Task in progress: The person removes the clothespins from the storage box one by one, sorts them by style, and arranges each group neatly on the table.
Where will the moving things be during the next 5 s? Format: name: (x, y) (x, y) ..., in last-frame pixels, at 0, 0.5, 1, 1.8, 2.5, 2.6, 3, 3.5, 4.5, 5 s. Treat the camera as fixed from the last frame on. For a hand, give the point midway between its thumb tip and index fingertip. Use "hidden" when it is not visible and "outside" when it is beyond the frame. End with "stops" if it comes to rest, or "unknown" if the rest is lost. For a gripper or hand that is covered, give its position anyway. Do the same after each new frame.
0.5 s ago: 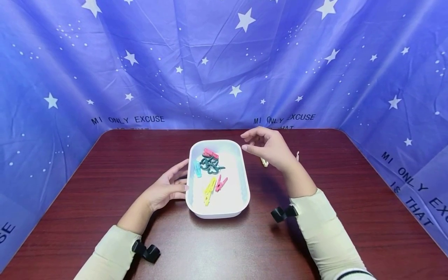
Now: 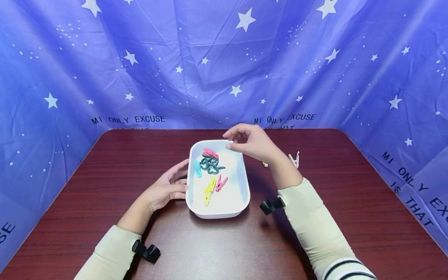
blue clothespin: (197, 170) (197, 170) (197, 170) (198, 171) (199, 171) (200, 167) (202, 154) (211, 149) (236, 154) (249, 157)
right hand: (229, 142) (211, 146) (204, 154) (199, 165) (200, 163) (201, 160) (204, 147) (212, 140) (241, 146) (254, 149)

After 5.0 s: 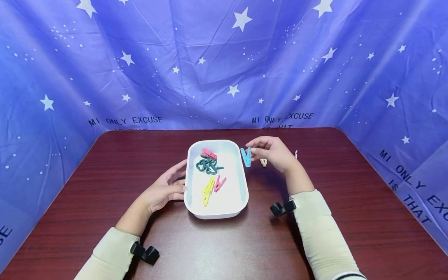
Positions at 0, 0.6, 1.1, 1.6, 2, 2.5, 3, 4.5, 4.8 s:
blue clothespin: (246, 157) (253, 172) (253, 180) (254, 180) (255, 180) (255, 180) (255, 177) stops
right hand: (252, 149) (259, 164) (257, 172) (260, 173) (262, 175) (262, 177) (264, 175) (239, 148) (229, 149)

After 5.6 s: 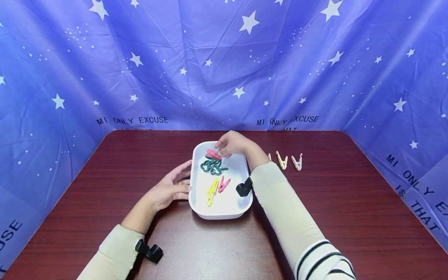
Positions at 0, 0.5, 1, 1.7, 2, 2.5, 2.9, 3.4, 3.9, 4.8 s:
pink clothespin: (214, 155) (211, 155) (208, 152) (210, 144) (214, 142) (221, 144) (231, 147) (241, 153) (253, 164) (269, 172)
right hand: (222, 153) (217, 160) (216, 156) (217, 148) (222, 147) (228, 148) (237, 151) (245, 151) (256, 160) (275, 167)

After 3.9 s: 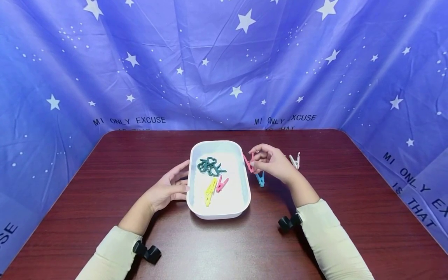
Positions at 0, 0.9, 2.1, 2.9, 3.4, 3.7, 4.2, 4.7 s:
pink clothespin: (250, 163) (266, 171) (272, 179) stops
right hand: (254, 159) (272, 166) (279, 174) (278, 169) (265, 162) (255, 160) (238, 160) (222, 157)

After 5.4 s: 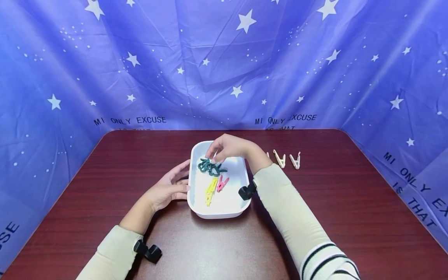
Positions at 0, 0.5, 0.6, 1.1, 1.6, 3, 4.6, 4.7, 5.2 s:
yellow clothespin: (211, 186) (211, 186) (211, 186) (212, 186) (212, 185) (225, 151) (265, 164) (268, 166) (282, 172)
right hand: (213, 160) (215, 177) (216, 179) (217, 184) (220, 183) (230, 154) (269, 162) (272, 163) (286, 168)

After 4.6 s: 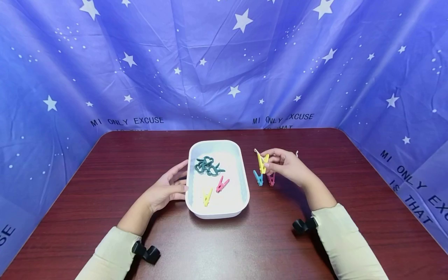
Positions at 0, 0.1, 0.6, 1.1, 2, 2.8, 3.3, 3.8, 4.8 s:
yellow clothespin: (262, 163) (266, 166) (279, 171) (282, 177) (285, 180) stops
right hand: (267, 161) (270, 162) (284, 167) (288, 173) (291, 172) (272, 166) (257, 166) (239, 163) (210, 172)

